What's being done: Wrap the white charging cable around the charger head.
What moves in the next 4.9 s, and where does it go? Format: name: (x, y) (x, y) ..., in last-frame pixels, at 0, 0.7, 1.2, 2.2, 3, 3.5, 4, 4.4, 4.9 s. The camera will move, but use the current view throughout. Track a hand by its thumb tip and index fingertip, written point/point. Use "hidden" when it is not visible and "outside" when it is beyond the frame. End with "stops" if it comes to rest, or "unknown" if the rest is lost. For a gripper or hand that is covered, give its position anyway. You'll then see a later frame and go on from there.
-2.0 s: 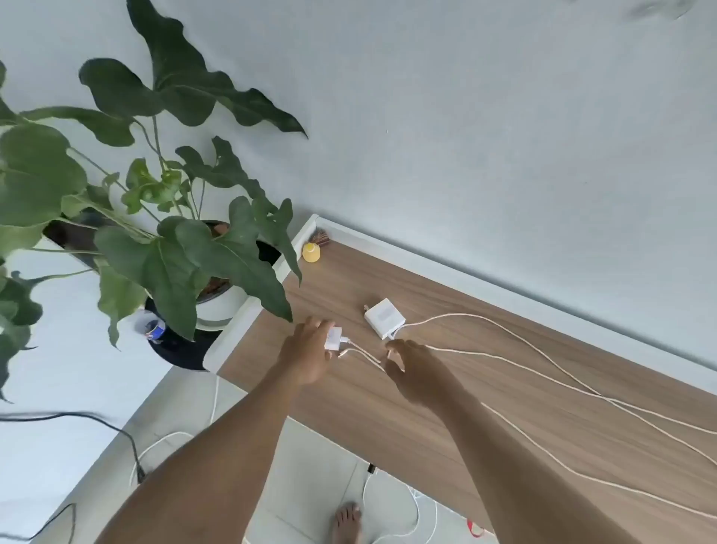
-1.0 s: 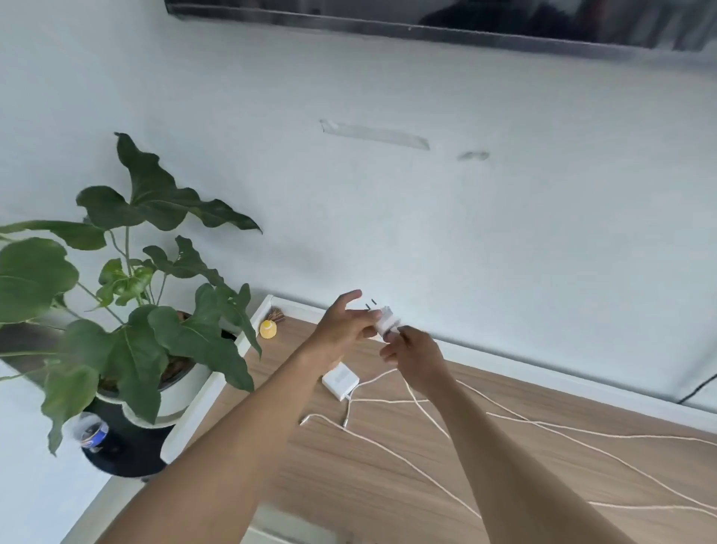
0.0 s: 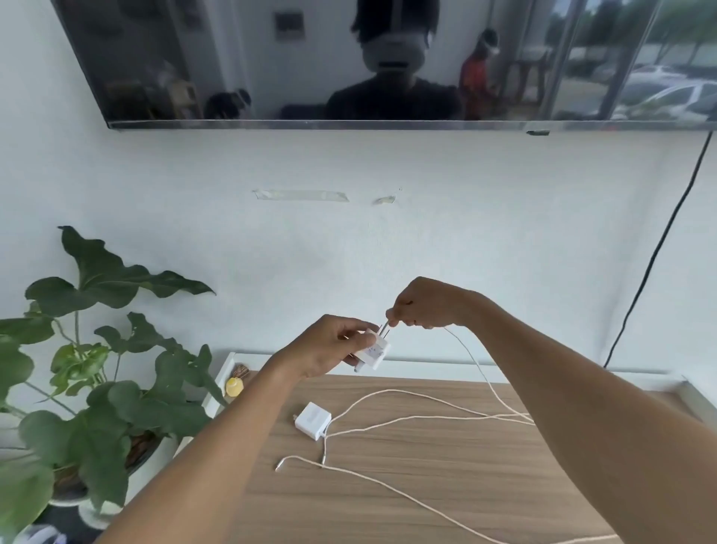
white charger head with cable: (373, 351) (338, 323) (344, 350) (316, 331) (335, 326) (326, 339) (325, 302) (344, 307) (351, 308)
left hand: (373, 335)/(380, 333) (330, 311)/(339, 324) (338, 338)/(347, 342) (318, 320)/(322, 328) (323, 318)/(329, 321) (323, 325)/(322, 330) (317, 291)/(332, 295) (340, 297)/(350, 298) (337, 308)/(349, 298)
right hand: (388, 315)/(394, 327) (353, 341)/(352, 354) (361, 350)/(363, 368) (323, 317)/(326, 332) (347, 351)/(344, 361) (336, 296)/(339, 307) (339, 293)/(334, 304) (356, 297)/(348, 303) (350, 279)/(348, 285)

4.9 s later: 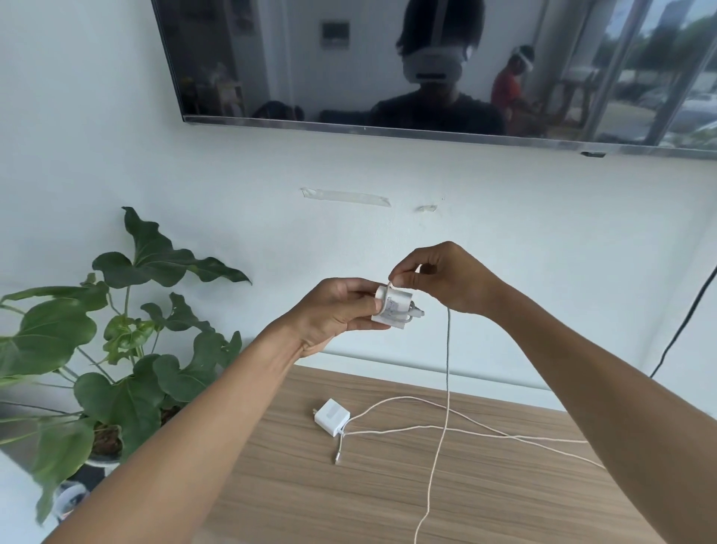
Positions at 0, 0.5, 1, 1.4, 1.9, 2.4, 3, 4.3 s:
white charger head with cable: (393, 306) (387, 284) (380, 280) (376, 283) (388, 289) (384, 262) (383, 279) (377, 288)
left hand: (380, 304)/(390, 296) (374, 287)/(382, 279) (368, 279)/(371, 278) (371, 280)/(367, 280) (376, 284)/(386, 281) (370, 257)/(383, 265) (376, 273)/(374, 276) (368, 282)/(368, 288)
right hand: (395, 278)/(392, 284) (396, 296)/(391, 299) (376, 303)/(373, 319) (393, 296)/(393, 311) (388, 259)/(389, 269) (391, 276)/(390, 298) (388, 300)/(408, 320) (369, 318)/(360, 332)

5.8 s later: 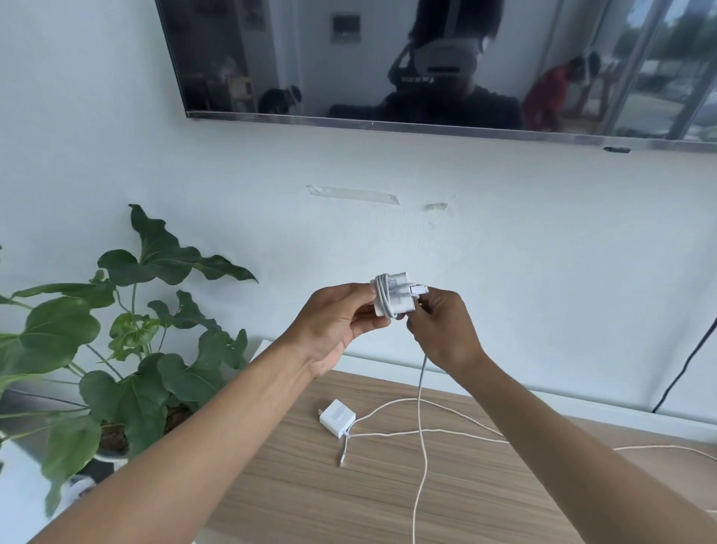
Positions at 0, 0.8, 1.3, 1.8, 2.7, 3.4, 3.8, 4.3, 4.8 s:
white charger head with cable: (393, 295) (395, 304) (399, 300) (390, 281) (376, 307) (355, 290) (359, 245) (356, 257) (372, 278)
left hand: (375, 292)/(392, 297) (386, 295)/(383, 295) (386, 289)/(393, 294) (372, 276)/(387, 286) (365, 301)/(364, 300) (343, 282)/(358, 289) (340, 245)/(355, 251) (343, 252)/(343, 251) (360, 275)/(363, 269)
right hand: (406, 302)/(401, 321) (411, 316)/(417, 328) (403, 275)/(410, 276) (404, 282)/(406, 292) (388, 292)/(390, 302) (375, 280)/(366, 285) (376, 261)/(368, 269) (373, 277)/(372, 294) (387, 262)/(391, 275)

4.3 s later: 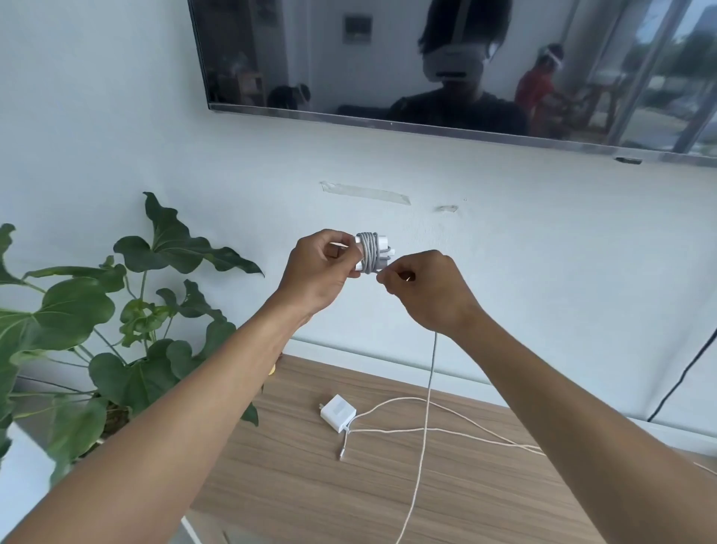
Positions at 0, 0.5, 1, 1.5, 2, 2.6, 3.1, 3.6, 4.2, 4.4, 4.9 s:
white charger head with cable: (372, 252) (387, 273) (390, 271) (396, 285) (415, 263) (468, 264) (447, 251) (432, 253) (427, 289) (420, 284) (396, 269)
left hand: (360, 247)/(360, 246) (376, 270)/(379, 264) (373, 264)/(387, 264) (386, 276)/(397, 278) (398, 261)/(414, 269) (451, 266)/(464, 275) (432, 254)/(446, 261) (418, 252)/(423, 262) (416, 284)/(421, 280) (407, 275)/(415, 273) (382, 264)/(388, 269)
right hand: (388, 273)/(386, 289) (402, 258)/(405, 271) (401, 243)/(406, 254) (411, 254)/(414, 269) (430, 261)/(419, 264) (486, 268)/(468, 267) (468, 264)/(457, 278) (444, 280)/(440, 297) (442, 253)/(442, 262) (434, 259)/(431, 270) (394, 298)/(381, 312)

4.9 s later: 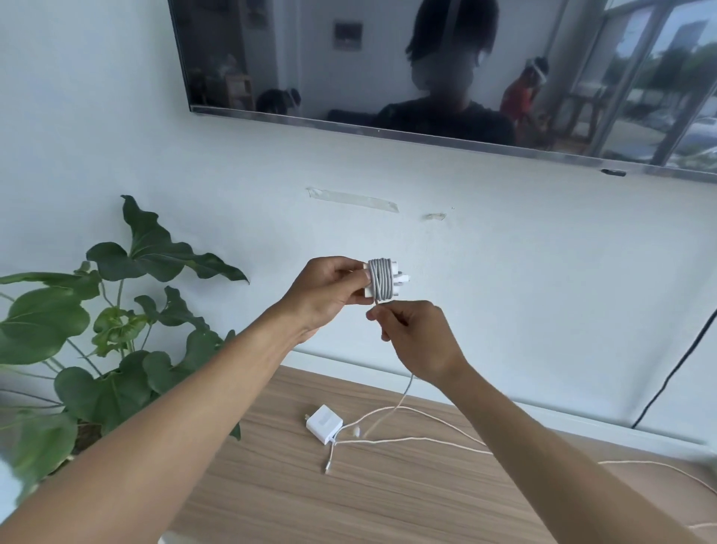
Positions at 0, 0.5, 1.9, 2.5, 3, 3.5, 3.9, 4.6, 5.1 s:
white charger head with cable: (382, 279) (385, 315) (370, 319) (392, 332) (395, 318) (398, 330) (409, 340) (424, 307) (423, 290)
left hand: (368, 275)/(374, 279) (375, 312)/(378, 307) (361, 316)/(361, 311) (377, 343)/(398, 320) (368, 327)/(399, 310) (372, 328)/(394, 325) (388, 334)/(408, 333) (441, 309)/(430, 288) (432, 311)/(431, 270)
right hand: (380, 309)/(367, 323) (395, 299)/(406, 315) (395, 324)/(392, 332) (430, 304)/(408, 317) (433, 295)/(413, 303) (421, 312)/(397, 301) (425, 319)/(403, 316) (444, 303)/(439, 293) (454, 291)/(458, 285)

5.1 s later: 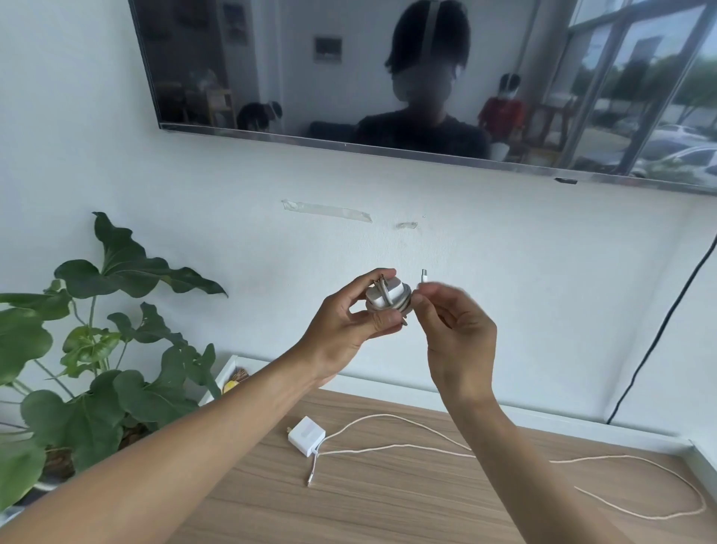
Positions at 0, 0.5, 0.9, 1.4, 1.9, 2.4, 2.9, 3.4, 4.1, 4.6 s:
white charger head with cable: (389, 297) (385, 281) (388, 285) (386, 286) (370, 285) (345, 289) (336, 290) (342, 292) (342, 300) (341, 302)
left hand: (398, 317)/(397, 278) (392, 299)/(398, 258) (395, 300)/(408, 261) (389, 299)/(403, 266) (374, 292)/(389, 265) (352, 296)/(366, 269) (341, 293)/(356, 269) (344, 293)/(360, 275) (346, 299)/(359, 285) (345, 299)/(356, 279)
right hand: (417, 297)/(421, 291) (418, 274)/(414, 262) (424, 282)/(431, 263) (423, 282)/(411, 267) (401, 263)/(383, 258) (370, 268)/(357, 266) (360, 274)/(344, 264) (353, 298)/(342, 267) (360, 300)/(344, 280) (359, 303)/(358, 266)

